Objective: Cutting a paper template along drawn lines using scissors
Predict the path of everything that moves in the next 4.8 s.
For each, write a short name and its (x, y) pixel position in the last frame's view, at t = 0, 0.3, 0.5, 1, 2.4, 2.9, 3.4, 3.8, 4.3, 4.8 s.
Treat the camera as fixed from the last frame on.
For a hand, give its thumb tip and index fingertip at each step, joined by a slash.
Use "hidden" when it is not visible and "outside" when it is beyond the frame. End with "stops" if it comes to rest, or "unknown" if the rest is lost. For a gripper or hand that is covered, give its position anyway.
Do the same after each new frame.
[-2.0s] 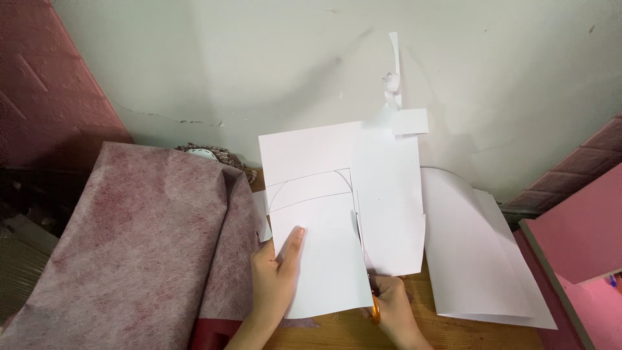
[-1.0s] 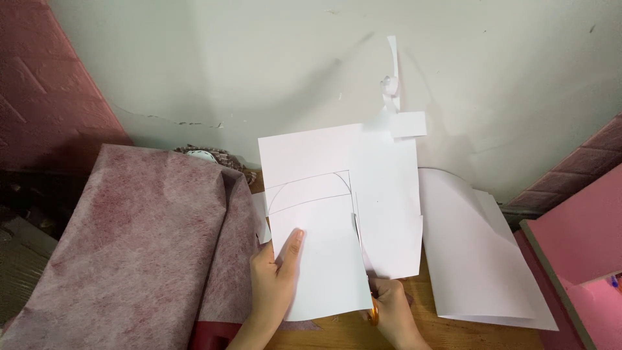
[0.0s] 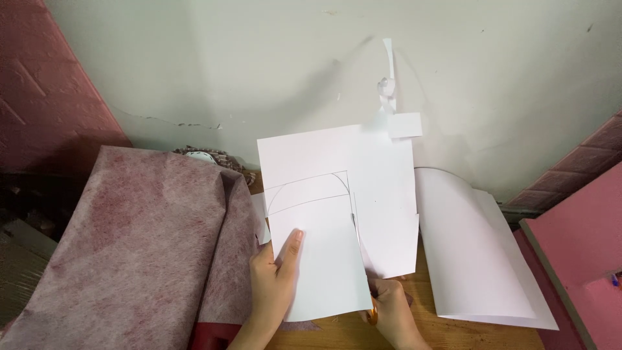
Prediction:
white paper sheet with drawn template: (337, 217) (342, 221) (346, 224) (346, 223) (356, 230) (361, 233) (360, 234) (365, 238) (368, 241) (368, 242)
orange-handled scissors: (366, 275) (369, 276) (371, 275) (371, 275) (377, 275) (378, 274) (377, 272) (383, 273) stops
left hand: (302, 239)/(287, 270) (304, 241)/(303, 235) (309, 244)/(288, 277) (309, 243)/(288, 276) (317, 250)/(304, 278) (319, 253)/(320, 248) (319, 251)/(322, 263) (323, 253)/(321, 271) (325, 254)/(313, 278) (326, 254)/(317, 278)
right hand: (367, 302)/(369, 316) (363, 300)/(369, 313) (365, 298)/(377, 309) (367, 298)/(378, 306) (362, 287)/(352, 294) (361, 283)/(360, 296) (367, 292)/(367, 303) (369, 284)/(374, 301) (366, 285)/(363, 293) (373, 289)/(376, 300)

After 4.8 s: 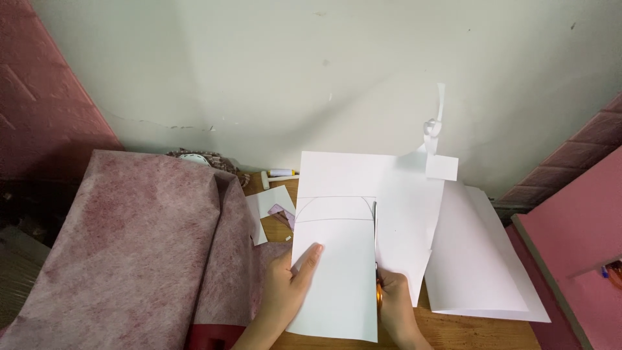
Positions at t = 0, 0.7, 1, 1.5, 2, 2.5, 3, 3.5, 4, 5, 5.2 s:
white paper sheet with drawn template: (362, 239) (366, 244) (367, 242) (349, 231) (359, 242) (362, 246) (361, 246) (358, 246) (354, 246) (346, 246) (344, 247)
left hand: (320, 253)/(312, 276) (324, 257)/(323, 267) (324, 256)/(310, 280) (304, 240)/(298, 253) (315, 249)/(279, 271) (318, 254)/(302, 269) (317, 254)/(298, 270) (314, 253)/(295, 266) (309, 249)/(293, 267) (301, 248)/(285, 264) (300, 249)/(294, 257)
right hand: (368, 286)/(371, 297) (370, 278)/(381, 296) (375, 283)/(385, 296) (353, 273)/(364, 304) (359, 273)/(376, 293) (359, 272)/(375, 291) (360, 272)/(380, 295) (360, 270)/(370, 296) (358, 272)/(369, 301) (353, 275)/(376, 298) (351, 273)/(375, 300)

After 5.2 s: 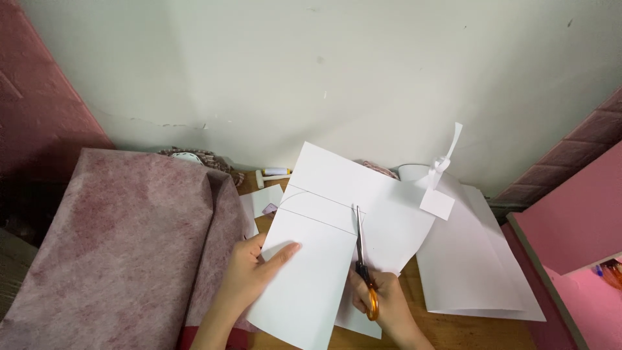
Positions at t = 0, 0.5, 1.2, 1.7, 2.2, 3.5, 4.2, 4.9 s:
white paper sheet with drawn template: (341, 246) (337, 246) (328, 247) (333, 251) (331, 252) (333, 261) (331, 263) (357, 236)
orange-handled scissors: (363, 269) (360, 269) (357, 269) (360, 270) (361, 269) (365, 271) (367, 274) (385, 257)
left hand: (297, 248)/(291, 256) (292, 246)/(288, 253) (282, 245)/(282, 246) (291, 251)/(291, 249) (287, 251)/(287, 247) (289, 257)/(285, 259) (287, 257)/(277, 264) (287, 267)/(281, 264)
right hand: (348, 272)/(373, 300) (345, 273)/(370, 308) (343, 277)/(368, 307) (343, 273)/(369, 309) (346, 275)/(373, 307) (348, 275)/(379, 306) (351, 281)/(387, 304) (368, 257)/(391, 289)

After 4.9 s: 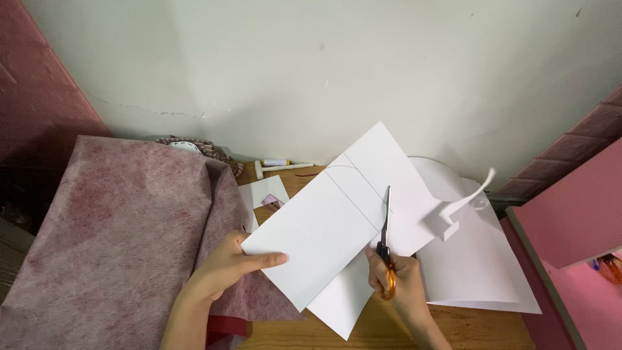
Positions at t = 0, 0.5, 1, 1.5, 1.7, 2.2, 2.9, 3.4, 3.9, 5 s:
white paper sheet with drawn template: (356, 229) (332, 220) (307, 227) (316, 228) stops
orange-handled scissors: (384, 251) (375, 257) (361, 264) (366, 261) (368, 261) (368, 263) (367, 262) stops
left hand: (285, 260)/(279, 257) (256, 218)/(260, 218) (236, 207)/(241, 209) (245, 210)/(253, 214) (246, 210)/(251, 218) (247, 212)/(253, 221) (247, 212)/(251, 221) (245, 211)/(250, 217) (246, 211)/(250, 228) (246, 210)/(249, 230)
right hand: (367, 251)/(389, 283) (361, 262)/(366, 294) (345, 269)/(363, 300) (350, 264)/(364, 300) (352, 263)/(365, 300) (351, 263)/(365, 293) (349, 263)/(365, 295) (348, 263)/(368, 296) (348, 265)/(377, 293) (347, 266)/(380, 294)

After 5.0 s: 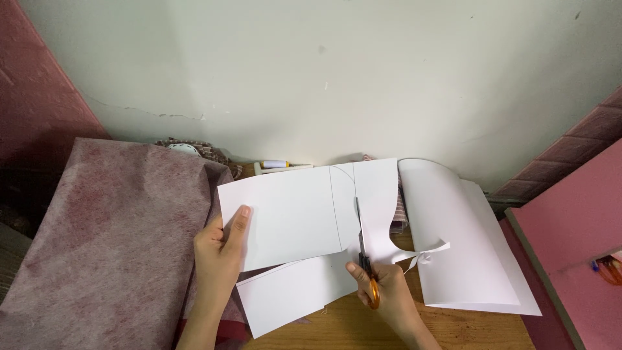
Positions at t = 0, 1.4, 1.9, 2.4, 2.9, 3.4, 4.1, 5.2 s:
white paper sheet with drawn template: (315, 232) (314, 232) (322, 242) (323, 242) (322, 242) (325, 244) (331, 234) (300, 232)
orange-handled scissors: (364, 260) (364, 260) (371, 258) (371, 258) (369, 257) (371, 258) (378, 256) (361, 265)
left hand: (246, 212)/(248, 232) (246, 213)/(241, 241) (256, 214)/(260, 233) (257, 216)/(262, 214) (257, 216)/(265, 219) (259, 216)/(242, 248) (271, 230)/(263, 215) (278, 226)/(271, 252)
right hand: (346, 268)/(380, 296) (347, 269)/(371, 294) (351, 259)/(373, 302) (354, 259)/(374, 298) (351, 261)/(379, 294) (353, 260)/(374, 298) (358, 256)/(371, 296) (344, 271)/(361, 303)

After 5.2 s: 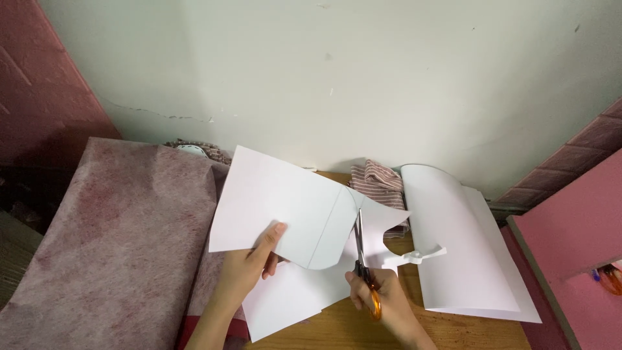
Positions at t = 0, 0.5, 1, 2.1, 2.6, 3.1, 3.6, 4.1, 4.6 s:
white paper sheet with drawn template: (303, 233) (317, 242) (320, 245) (320, 244) (317, 241) (315, 237) (313, 235) (309, 231) (307, 229)
orange-handled scissors: (363, 268) (372, 266) (374, 265) (375, 264) (374, 263) (373, 263) stops
left hand: (283, 227)/(275, 253) (303, 249)/(305, 259) (307, 251)/(311, 256) (307, 253)/(310, 261) (304, 250)/(308, 253) (301, 246)/(298, 260) (298, 245)/(299, 250) (296, 240)/(287, 219) (294, 239)/(291, 227)
right hand: (346, 274)/(362, 306) (355, 271)/(357, 294) (359, 273)/(371, 296) (370, 289)/(375, 298) (362, 275)/(376, 297) (357, 266)/(371, 297) stops

